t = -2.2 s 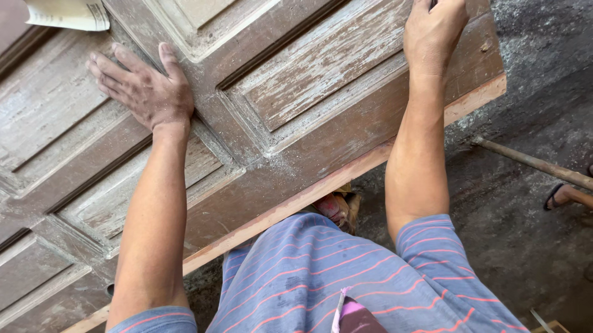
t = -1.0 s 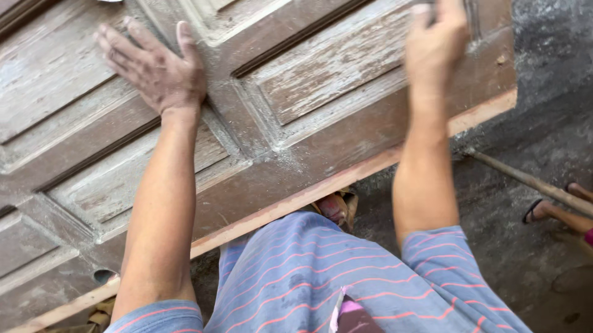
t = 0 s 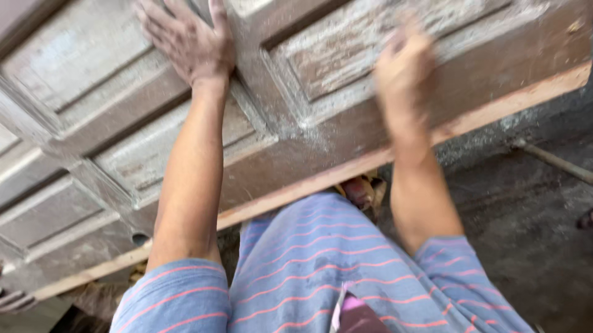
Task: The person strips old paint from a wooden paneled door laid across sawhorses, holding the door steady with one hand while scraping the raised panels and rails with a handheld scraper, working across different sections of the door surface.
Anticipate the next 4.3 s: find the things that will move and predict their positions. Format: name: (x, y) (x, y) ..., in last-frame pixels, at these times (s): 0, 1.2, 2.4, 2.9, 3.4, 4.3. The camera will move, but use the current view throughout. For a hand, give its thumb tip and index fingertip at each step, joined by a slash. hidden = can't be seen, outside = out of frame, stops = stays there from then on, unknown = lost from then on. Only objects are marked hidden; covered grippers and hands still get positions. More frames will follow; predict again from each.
small metal hand scraper: (393, 20) (383, 30) (364, 40) (421, 120) (432, 212) (572, 183)
brown wooden paneled door: (208, 111) (208, 115) (210, 118) (199, 127) (187, 136) (244, 100)
right hand: (393, 27)/(395, 1) (367, 39)/(367, 5) (353, 43)/(364, 15) (413, 134)/(424, 114) (423, 224)/(437, 208) (561, 196)/(575, 174)

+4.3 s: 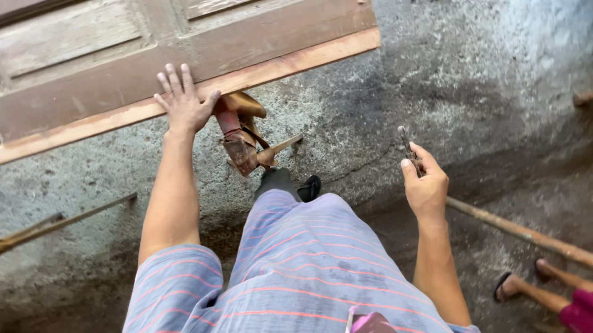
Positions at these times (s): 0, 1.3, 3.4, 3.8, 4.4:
small metal hand scraper: (410, 151) outside outside outside outside
brown wooden paneled door: (158, 51) (229, 49) hidden (267, 22) (259, 15)
left hand: (220, 92)/(182, 65) (185, 69)/(153, 73) unknown
right hand: (403, 162)/(411, 144) outside outside outside outside

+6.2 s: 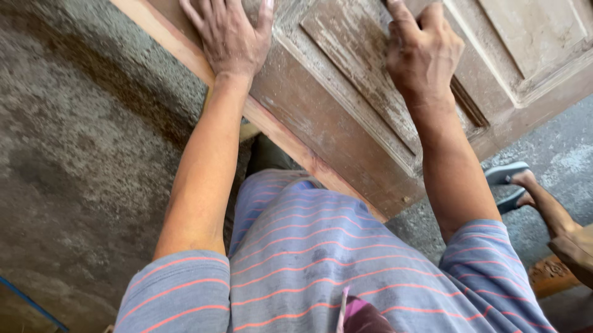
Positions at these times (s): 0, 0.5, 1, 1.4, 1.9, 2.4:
small metal hand scraper: (388, 4) (387, 20) outside outside outside outside
brown wooden paneled door: (366, 69) (366, 66) (366, 63) (367, 56) (366, 68) (367, 56)
right hand: (402, 28)/(398, 7) (389, 41)/(391, 20) (372, 3)/outside (368, 10)/outside (359, 13)/(360, 6) (366, 9)/outside

